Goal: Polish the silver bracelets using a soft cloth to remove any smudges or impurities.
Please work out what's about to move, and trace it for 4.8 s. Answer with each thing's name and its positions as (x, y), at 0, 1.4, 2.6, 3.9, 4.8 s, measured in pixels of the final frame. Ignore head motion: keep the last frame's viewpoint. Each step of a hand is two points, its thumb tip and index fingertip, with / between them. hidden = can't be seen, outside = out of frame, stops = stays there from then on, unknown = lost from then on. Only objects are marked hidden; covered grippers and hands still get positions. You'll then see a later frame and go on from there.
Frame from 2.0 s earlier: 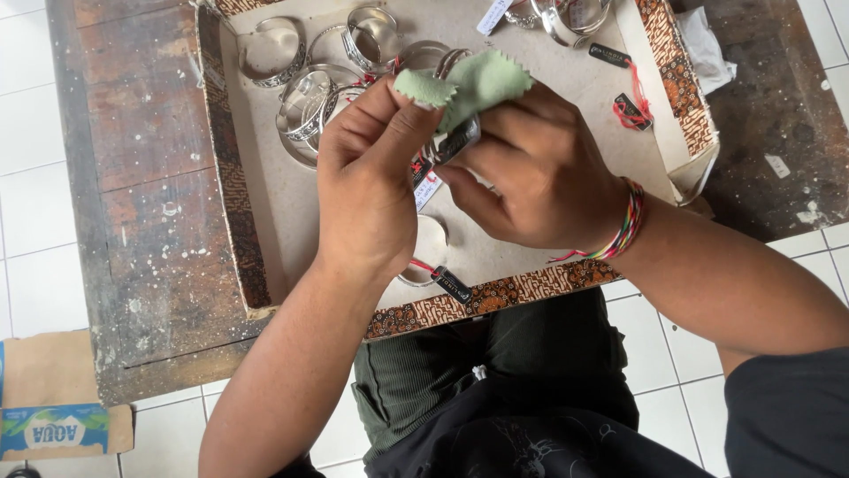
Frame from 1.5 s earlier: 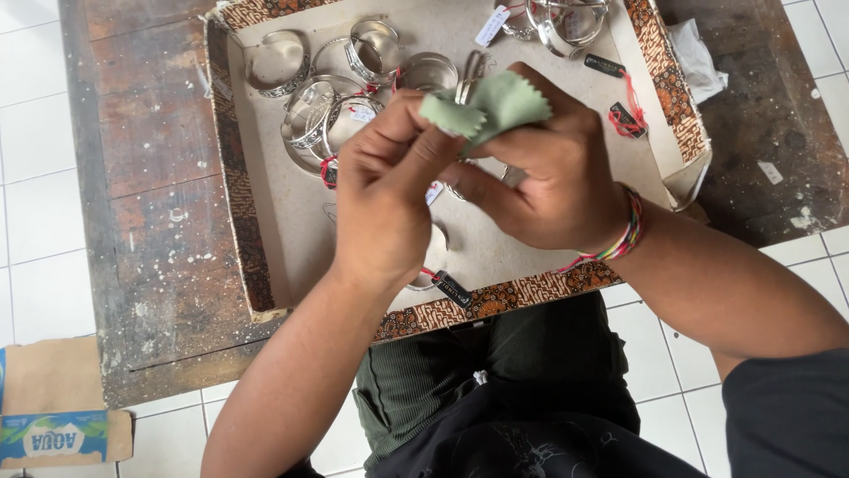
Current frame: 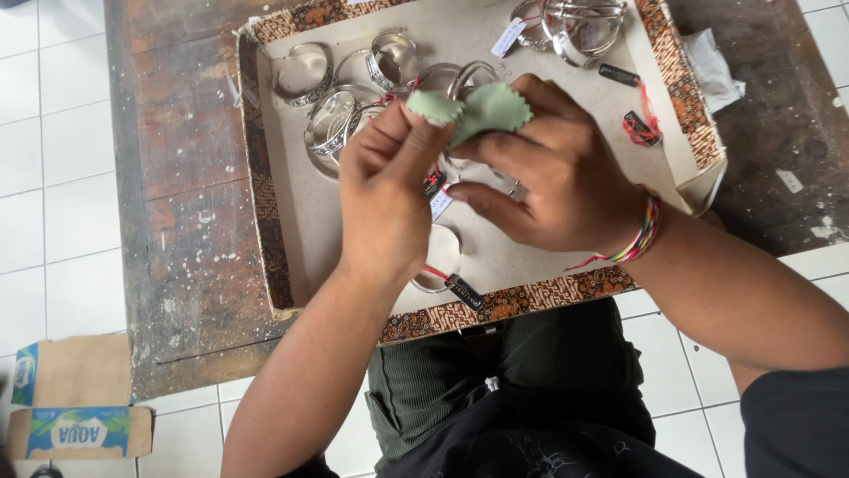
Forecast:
light green polishing cloth: (470, 112) (477, 119) (448, 138) (485, 181) (488, 190)
bunch of thin silver bangles with tags: (470, 85) (479, 87) (484, 145) (500, 150) (499, 160)
left hand: (446, 115)/(464, 117) (460, 124)/(464, 143) (426, 100)/(443, 149) (476, 130)/(434, 188) (485, 160)/(445, 202)
right hand: (446, 193)/(456, 153) (462, 172)/(481, 158) (471, 195)/(483, 155) (491, 119)/(484, 117) (490, 137)/(506, 125)

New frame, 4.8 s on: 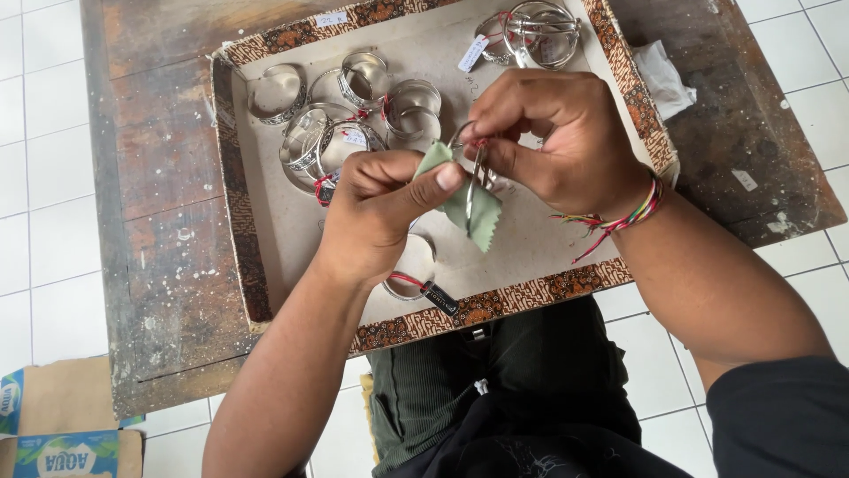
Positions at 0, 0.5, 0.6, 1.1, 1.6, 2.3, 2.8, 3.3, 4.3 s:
light green polishing cloth: (464, 202) (452, 179) (434, 211) (471, 231) (467, 189) (475, 194) (451, 256) (439, 251) hidden
bunch of thin silver bangles with tags: (474, 173) (480, 159) (480, 174) (559, 105) (543, 128) (521, 133) (508, 135) (482, 127) (453, 142)
left hand: (460, 173)/(424, 214) (474, 189)/(464, 199) (466, 176)/(466, 183) (498, 190)/(487, 211) (462, 144)/(466, 117) (465, 156)/(500, 138) (477, 175)/(489, 213) (485, 161)/(457, 196) (449, 137)/(444, 132)
right hand: (465, 152)/(479, 140) (467, 138)/(495, 104) (473, 140)/(482, 130) (503, 68)/(496, 63) (508, 84)/(470, 97) (501, 88)/(466, 54) (476, 88)/(457, 101) (480, 90)/(467, 84) (482, 124)/(475, 132)

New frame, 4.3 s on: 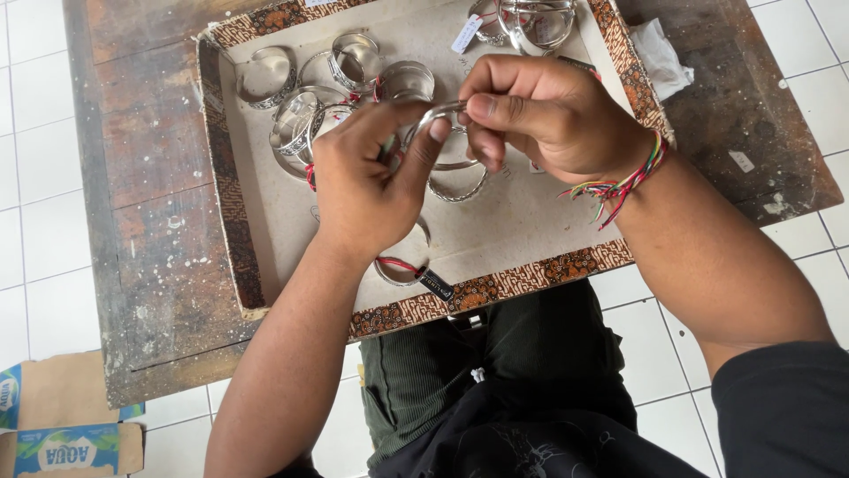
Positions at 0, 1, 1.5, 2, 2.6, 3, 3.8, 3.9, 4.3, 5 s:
light green polishing cloth: hidden (452, 142) (353, 108) (424, 120) (437, 150) (445, 168) (464, 188) (456, 187) (466, 164) (465, 164)
bunch of thin silver bangles with tags: (444, 126) (479, 79) (464, 106) (446, 127) (464, 135) (477, 148) (486, 139) (474, 140) (476, 152) (491, 125)
left hand: (440, 121)/(435, 116) (463, 154)/(391, 74) (392, 127)/(380, 98) (409, 125)/(421, 137) (456, 168)/(452, 167) (475, 190)/(475, 191) (469, 171)/(473, 191) (451, 158)/(456, 185) (396, 168)/(401, 166) (448, 151)/(447, 125)
right hand: (474, 107)/(467, 116) (472, 134)/(488, 74) (470, 144)/(483, 94) (497, 105)/(481, 115) (502, 98)/(497, 122) (510, 117)/(507, 143) (485, 143)/(480, 168) (504, 116)/(478, 150) (511, 101)/(515, 120) (512, 87)/(523, 109)

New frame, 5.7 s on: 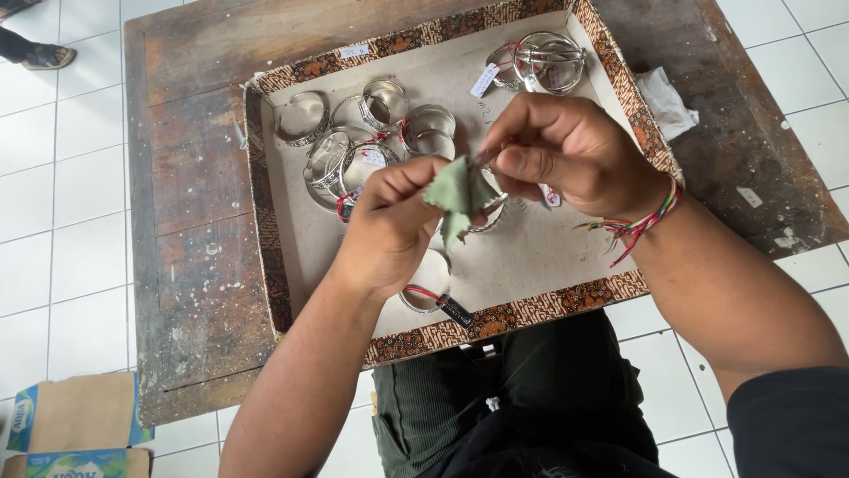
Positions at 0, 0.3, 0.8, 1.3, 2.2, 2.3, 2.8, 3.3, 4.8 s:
light green polishing cloth: (456, 193) (451, 191) (446, 184) (454, 192) (451, 190) (428, 166) (442, 179) (425, 172) (458, 205)
bunch of thin silver bangles with tags: (487, 186) (486, 186) (479, 183) (482, 189) (472, 186) (457, 169) (468, 176) (459, 165) (479, 197)
left hand: (462, 180)/(474, 195) (456, 181)/(466, 197) (450, 168)/(457, 192) (460, 173)/(479, 189) (454, 166)/(451, 197) (424, 145)/(448, 173) (436, 155)/(449, 190) (418, 148)/(430, 186) (463, 177)/(452, 215)
right hand: (501, 159)/(485, 152) (510, 154)/(498, 146) (483, 166)/(476, 144) (473, 178)/(472, 168) (475, 187)/(468, 158) (475, 170)/(481, 143) (478, 166)/(472, 147) (491, 166)/(494, 138) (475, 201)/(474, 186)

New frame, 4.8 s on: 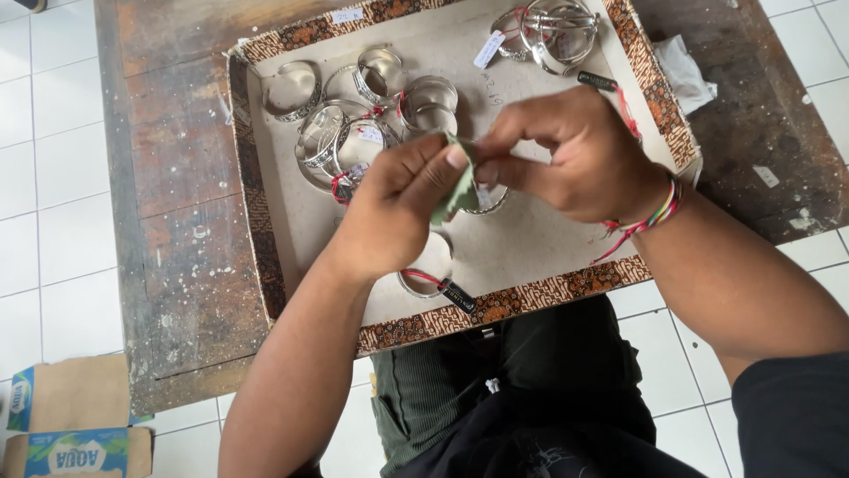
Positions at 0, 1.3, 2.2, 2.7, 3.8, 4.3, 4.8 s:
light green polishing cloth: (458, 183) (452, 209) (447, 187) (427, 168) (435, 173) (444, 185) (381, 136)
bunch of thin silver bangles with tags: (480, 175) (478, 181) (480, 182) (460, 163) (464, 178) (477, 185) (429, 124)
left hand: (463, 153)/(451, 194) (460, 180)/(472, 212) (449, 156)/(474, 176) (426, 137)/(455, 150) (433, 145)/(423, 186) (441, 149)/(428, 196) (376, 123)/(373, 162)
right hand: (476, 179)/(474, 163) (484, 178)/(474, 142) (482, 172)/(474, 139) (472, 154)/(483, 111) (467, 160)/(471, 149) (465, 168)/(474, 162) (469, 170)/(465, 143)

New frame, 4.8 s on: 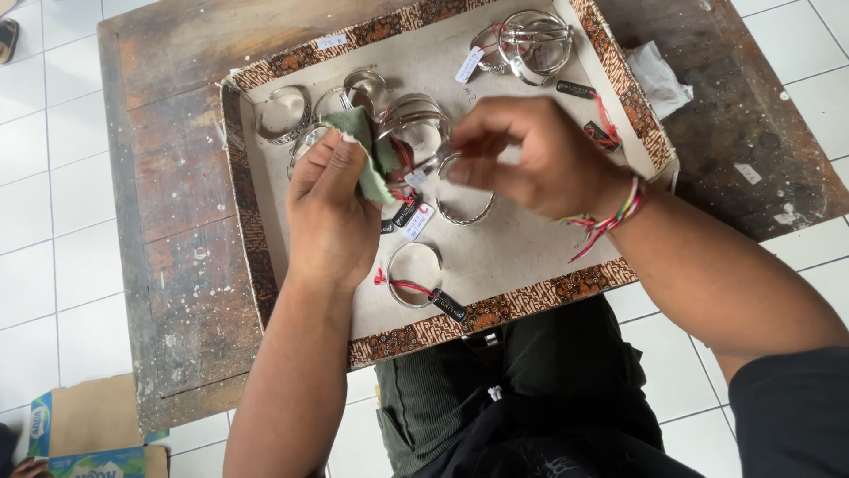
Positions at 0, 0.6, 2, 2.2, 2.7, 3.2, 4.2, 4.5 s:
light green polishing cloth: (365, 150) (421, 172) (431, 167) (399, 159) (419, 177) (430, 175) (410, 189) (423, 167)
bunch of thin silver bangles with tags: (411, 135) (443, 190) (445, 189) (425, 182) (436, 187) (443, 185) (432, 182) (442, 189)
left hand: (360, 138)/(358, 175) (412, 142)/(398, 189) (421, 135)/(408, 197) (387, 122)/(379, 186) (406, 132)/(392, 198) (421, 138)/(405, 206) (405, 132)/(377, 192) (418, 134)/(385, 194)
right hand: (452, 178)/(448, 152) (433, 183)/(439, 170) (432, 182)/(447, 187) (437, 182)/(437, 165) (427, 195)/(425, 182) (430, 191)/(441, 177) (437, 178)/(436, 171) (445, 195)/(450, 180)

